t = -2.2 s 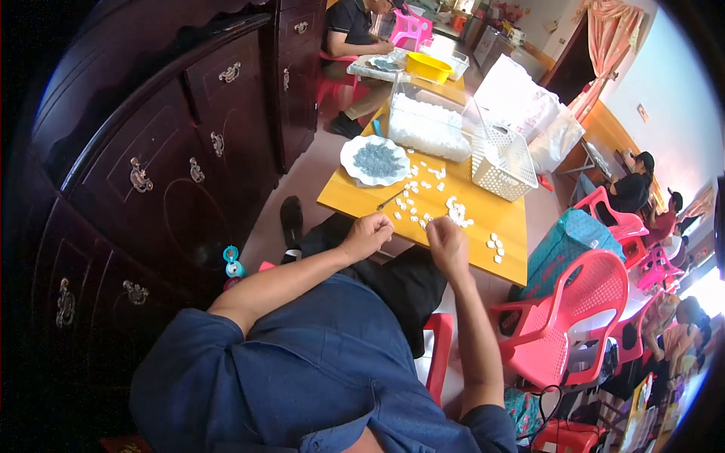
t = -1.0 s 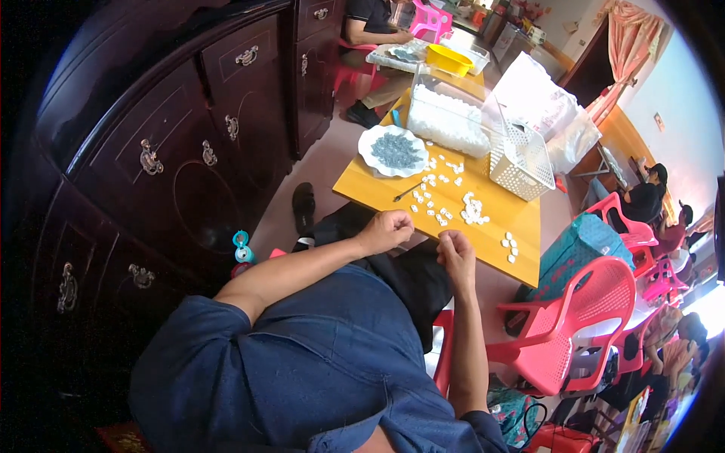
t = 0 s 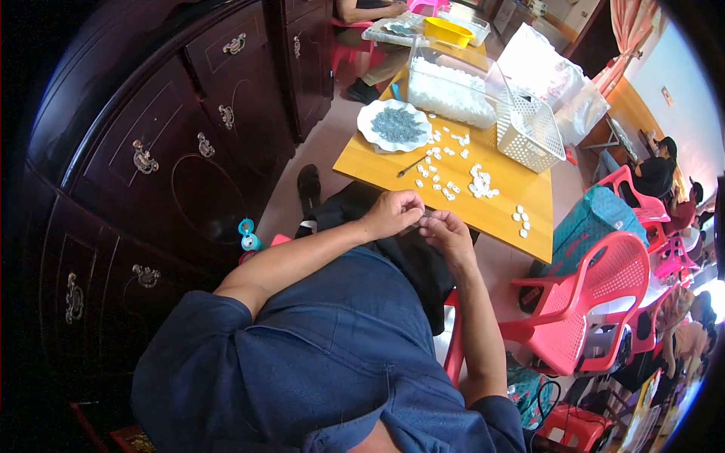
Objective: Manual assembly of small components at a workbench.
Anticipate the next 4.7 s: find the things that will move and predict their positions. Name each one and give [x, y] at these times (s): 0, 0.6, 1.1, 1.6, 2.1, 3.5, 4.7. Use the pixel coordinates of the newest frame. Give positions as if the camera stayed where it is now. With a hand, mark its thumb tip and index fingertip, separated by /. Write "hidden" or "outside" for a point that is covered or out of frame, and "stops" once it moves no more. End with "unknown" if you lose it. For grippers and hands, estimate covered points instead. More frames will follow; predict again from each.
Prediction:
small white plastic piece: [428, 215] [426, 219] [426, 221] [425, 221] [421, 222] [491, 213] [490, 216]
left hand: [420, 211]/[419, 214] [421, 215]/[419, 215] [421, 216]/[419, 218] [420, 215]/[418, 216] [420, 216]/[418, 216] [472, 219]/[468, 206] [480, 233]/[480, 231]
right hand: [431, 220]/[431, 218] [431, 219]/[431, 217] [430, 220]/[428, 220] [429, 220]/[425, 223] [428, 217]/[425, 221] [494, 216]/[492, 212] [495, 218]/[489, 215]

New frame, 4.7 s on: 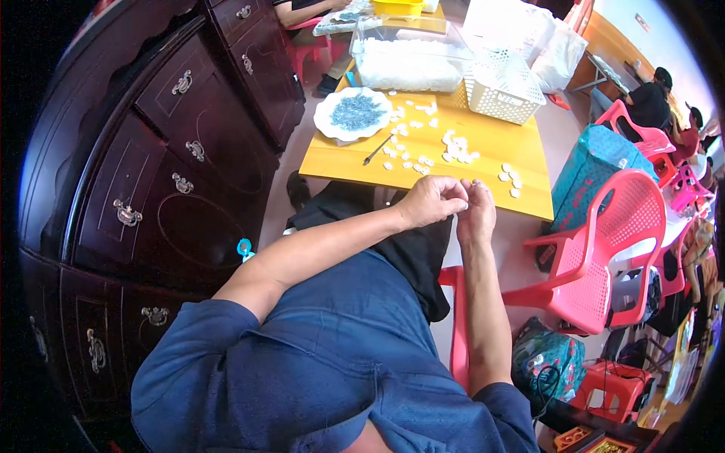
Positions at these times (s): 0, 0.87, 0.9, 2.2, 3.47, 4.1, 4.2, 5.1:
small white plastic piece: [475, 182] [467, 180] [467, 180] [446, 183] [438, 187] [432, 189] stops
small white plastic piece: hidden [452, 202] [452, 202] [426, 180] stops
left hand: [464, 203]/[464, 201] [452, 205]/[456, 200] [449, 201]/[452, 198] [428, 184]/[430, 177] [423, 181]/[427, 171] stops
right hand: [480, 183]/[474, 181] [476, 182]/[470, 179] [475, 182]/[469, 180] [447, 184]/[444, 180] [439, 186]/[437, 183] [434, 188]/[431, 186] stops

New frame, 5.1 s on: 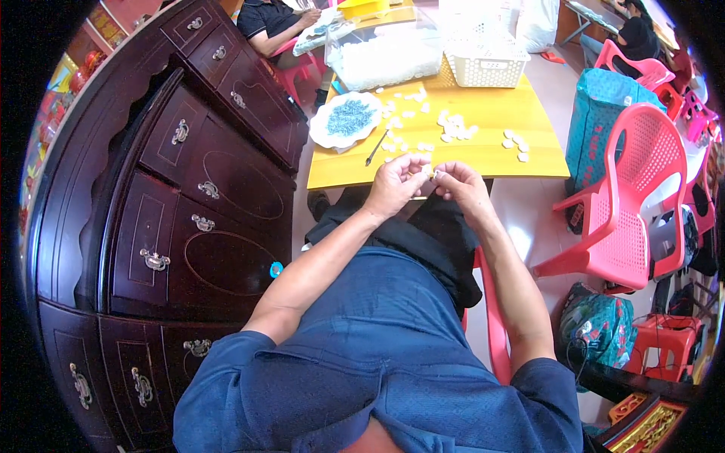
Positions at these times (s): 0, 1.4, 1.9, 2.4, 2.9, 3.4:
small white plastic piece: [427, 169] hidden [426, 181] stops
left hand: [427, 173]/[430, 161] [436, 185]/[432, 169] [432, 185]/[431, 176] [434, 187]/[431, 174] [433, 189]/[431, 177] [431, 190]/[430, 180]
right hand: [438, 173]/[436, 173] [436, 172]/[431, 177] [434, 175]/[431, 181] [436, 174]/[431, 181] [434, 175]/[430, 184] [433, 179]/[430, 187]

